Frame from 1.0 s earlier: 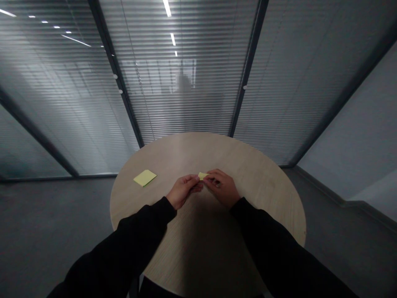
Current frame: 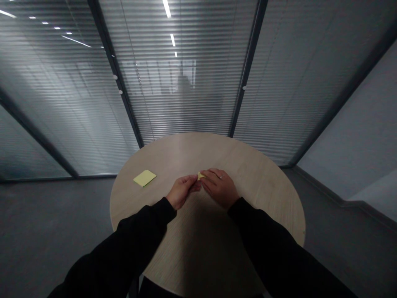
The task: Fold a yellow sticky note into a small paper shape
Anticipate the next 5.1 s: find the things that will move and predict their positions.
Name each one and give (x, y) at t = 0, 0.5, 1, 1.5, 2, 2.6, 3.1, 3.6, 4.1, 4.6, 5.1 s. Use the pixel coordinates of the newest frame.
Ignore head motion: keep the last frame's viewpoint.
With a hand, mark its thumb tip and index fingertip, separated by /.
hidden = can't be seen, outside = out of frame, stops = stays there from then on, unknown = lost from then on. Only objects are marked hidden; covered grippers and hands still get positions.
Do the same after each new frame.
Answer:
right hand: (203, 182)/(198, 181) (203, 182)/(201, 182) (202, 180)/(202, 181) (202, 183)/(201, 177) (203, 182)/(203, 178) stops

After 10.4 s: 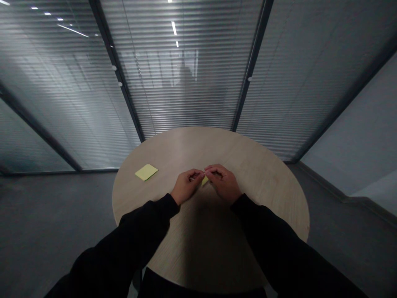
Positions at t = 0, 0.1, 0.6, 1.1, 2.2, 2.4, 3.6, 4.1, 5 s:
folded yellow sticky note: (205, 180) (205, 180) (201, 175) (203, 172) (201, 172) (201, 172) (203, 174) (201, 174) (203, 180)
left hand: (205, 175)/(205, 177) (206, 174)/(205, 177) (202, 171)/(202, 172) (204, 173)/(203, 171) (204, 173)/(204, 174) (204, 173)/(203, 174) (202, 171)/(204, 175) (199, 169)/(204, 174) (202, 171)/(202, 181)
right hand: (207, 173)/(207, 175) (207, 173)/(207, 175) (205, 173)/(208, 168) (203, 176)/(207, 173) (205, 176)/(204, 173) (205, 176)/(204, 173) (203, 175)/(199, 172) (202, 177)/(198, 172) (204, 174)/(203, 174)

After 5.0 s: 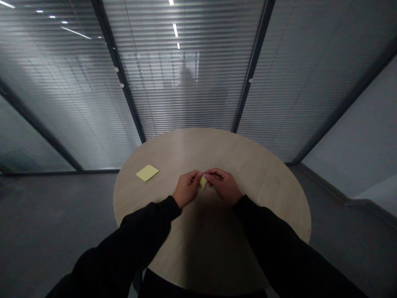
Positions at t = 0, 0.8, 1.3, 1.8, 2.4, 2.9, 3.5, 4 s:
left hand: (203, 173)/(203, 182) (207, 177)/(209, 180) (209, 178)/(212, 182) (209, 179)/(210, 185) (205, 174)/(206, 178) stops

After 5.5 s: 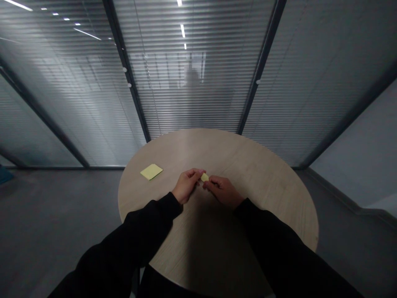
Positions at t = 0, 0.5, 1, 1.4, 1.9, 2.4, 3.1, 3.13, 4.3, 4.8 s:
left hand: (204, 170)/(206, 174) (207, 174)/(208, 176) stops
right hand: (204, 183)/(205, 190) (204, 181)/(205, 190) (206, 179)/(209, 189) (207, 179)/(207, 184) (209, 178)/(211, 180) (210, 179)/(216, 177) (209, 179)/(208, 180) stops

